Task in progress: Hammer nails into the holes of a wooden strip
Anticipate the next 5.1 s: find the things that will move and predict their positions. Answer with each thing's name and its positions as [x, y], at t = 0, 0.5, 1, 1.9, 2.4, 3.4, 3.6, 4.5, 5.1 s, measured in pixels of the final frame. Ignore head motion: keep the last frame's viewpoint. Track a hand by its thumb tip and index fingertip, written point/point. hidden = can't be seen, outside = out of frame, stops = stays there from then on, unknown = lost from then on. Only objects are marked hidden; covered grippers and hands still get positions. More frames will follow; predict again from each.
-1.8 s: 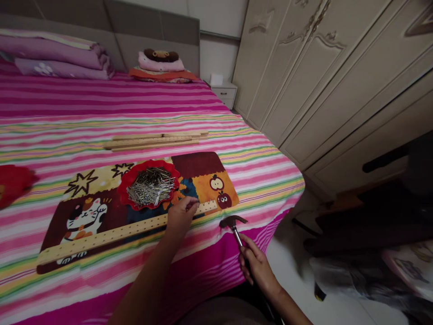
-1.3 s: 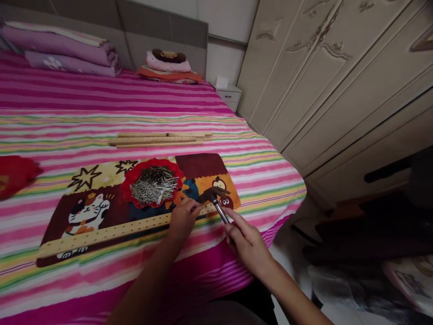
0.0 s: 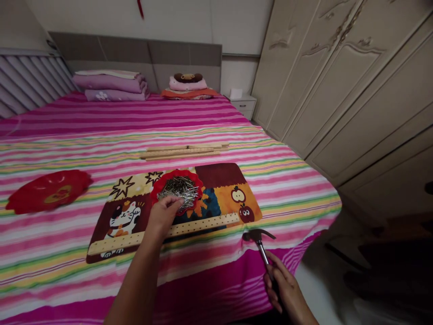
claw hammer with black handle: [266, 261] [266, 262] [266, 262] [259, 248] [250, 242] [272, 262] stops
metal nail: [182, 200] [202, 214] [212, 215] [216, 217] [216, 218] hidden hidden hidden hidden
metal nail: hidden hidden hidden hidden hidden hidden [179, 197] [187, 205] [207, 214]
left hand: [184, 199]/[182, 202] [204, 215]/[202, 211] [213, 215]/[214, 213] [215, 217]/[218, 218] [215, 218]/[218, 220] [182, 199]/[184, 199] [181, 197]/[180, 196] [189, 206]/[186, 204] [209, 214]/[207, 214]
right hand: [268, 262]/[263, 251] [267, 262]/[263, 251] [269, 262]/[263, 251] [261, 250]/[253, 232] [252, 246]/[243, 227] [272, 258]/[269, 249] stops

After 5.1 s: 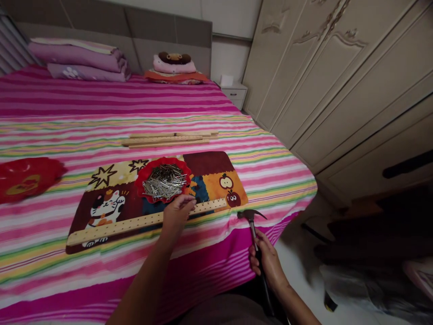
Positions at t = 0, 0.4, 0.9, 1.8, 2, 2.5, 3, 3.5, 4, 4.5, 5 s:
claw hammer with black handle: [255, 242] [255, 238] [218, 219] [247, 246] [248, 245] [247, 245] [247, 246] [248, 247] [222, 223] [227, 234] [244, 245]
metal nail: hidden hidden hidden hidden hidden [168, 185] [188, 203] [190, 205] [192, 206] [192, 206] hidden
left hand: [197, 200]/[195, 200] [197, 205]/[198, 205] [196, 206]/[197, 208] [172, 192]/[174, 196] [173, 192]/[174, 196] [171, 184]/[170, 186] [191, 204]/[187, 204] [191, 205]/[190, 205] [192, 207]/[192, 208] [191, 208]/[192, 207] [170, 192]/[173, 189]
right hand: [255, 237]/[253, 230] [254, 237]/[252, 225] [220, 224]/[211, 209] [247, 245]/[243, 236] [248, 243]/[244, 236] [248, 243]/[244, 235] [248, 244]/[244, 236] [248, 245]/[244, 237] [223, 226]/[217, 211] [229, 238]/[221, 223] [243, 244]/[240, 235]

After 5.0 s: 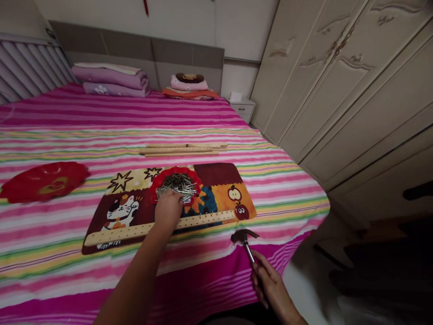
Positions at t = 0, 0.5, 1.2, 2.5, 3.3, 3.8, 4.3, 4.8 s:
claw hammer with black handle: [252, 262] [252, 261] [253, 261] [212, 230] [249, 261] stops
metal nail: hidden [180, 194] [193, 211] [193, 217] hidden hidden hidden hidden
metal nail: hidden hidden hidden hidden hidden hidden [174, 191] [180, 209]
left hand: [180, 199]/[183, 197] [182, 193]/[182, 193] [194, 212]/[194, 210] [193, 217]/[194, 221] [180, 201]/[180, 205] [179, 202]/[180, 206] [176, 190]/[174, 192] [181, 212]/[179, 207]
right hand: [252, 260]/[248, 250] [252, 260]/[249, 250] [252, 259]/[248, 250] [214, 233]/[204, 218] [249, 260]/[244, 250] stops

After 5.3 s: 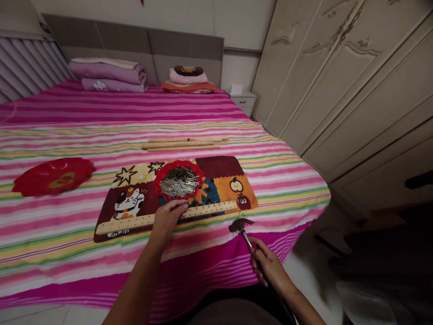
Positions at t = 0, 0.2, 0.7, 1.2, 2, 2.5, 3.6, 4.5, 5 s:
claw hammer with black handle: [250, 247] [251, 248] [239, 242] [209, 220] [249, 249] [248, 248] [248, 249] [239, 243] [203, 221]
metal nail: hidden hidden hidden hidden hidden [174, 196] [181, 207] [185, 210] [184, 211]
left hand: [188, 204]/[187, 202] [189, 205]/[189, 203] [190, 207]/[191, 209] [190, 209]/[190, 214] [179, 191]/[180, 194] [173, 197]/[175, 195] [178, 209]/[180, 210] [185, 209]/[185, 211] [185, 210]/[184, 215]
right hand: [250, 247]/[246, 238] [251, 247]/[246, 237] [240, 244]/[233, 232] [210, 223]/[201, 210] [249, 247]/[245, 239] [248, 247]/[244, 240] [249, 248]/[244, 239] [239, 245]/[235, 232] [203, 223]/[195, 212]

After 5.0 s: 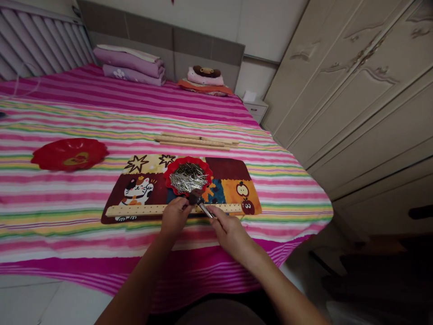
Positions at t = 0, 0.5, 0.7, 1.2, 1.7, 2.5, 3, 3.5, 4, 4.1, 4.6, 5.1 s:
claw hammer with black handle: [211, 218] [233, 261] [234, 269] [245, 260] [243, 258] [242, 256] [242, 256] [243, 257] [241, 258] [241, 248] [225, 218] [243, 256]
wooden strip with holes: [176, 209] [172, 208] [177, 208] [192, 206] stops
metal nail: hidden hidden hidden hidden hidden [195, 182] [203, 197] [204, 198] [204, 200] [204, 200] [202, 201] hidden
left hand: [192, 205]/[191, 209] [185, 211]/[185, 204] [191, 210]/[192, 204] [196, 198]/[196, 193] [203, 181]/[204, 182] [196, 183]/[195, 181] [206, 197]/[201, 198] [206, 198]/[204, 198] [204, 201]/[204, 202] [204, 201]/[205, 202] [202, 202]/[205, 205] [192, 186]/[194, 185]
right hand: [212, 219]/[204, 207] [235, 264]/[223, 252] [234, 272]/[222, 257] [244, 260]/[237, 250] [245, 256]/[238, 249] [244, 254]/[237, 247] [243, 256]/[237, 247] [243, 257]/[237, 247] [242, 257]/[235, 246] [242, 249]/[234, 236] [226, 220]/[219, 208] [242, 256]/[236, 246]

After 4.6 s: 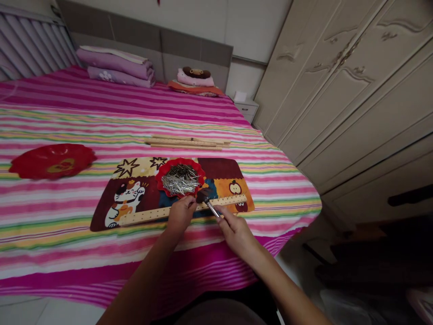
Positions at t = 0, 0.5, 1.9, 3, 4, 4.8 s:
claw hammer with black handle: [218, 217] [237, 253] [236, 251] [237, 252] [215, 220] [237, 249]
left hand: [196, 203]/[198, 206] [184, 188]/[187, 186] [168, 210]/[169, 212] [194, 201]/[191, 203] [191, 204]/[193, 207] [183, 183]/[182, 185]
right hand: [218, 219]/[212, 208] [236, 253]/[230, 244] [237, 251]/[232, 243] [237, 250]/[232, 243] [215, 221]/[207, 210] [238, 247]/[233, 240]

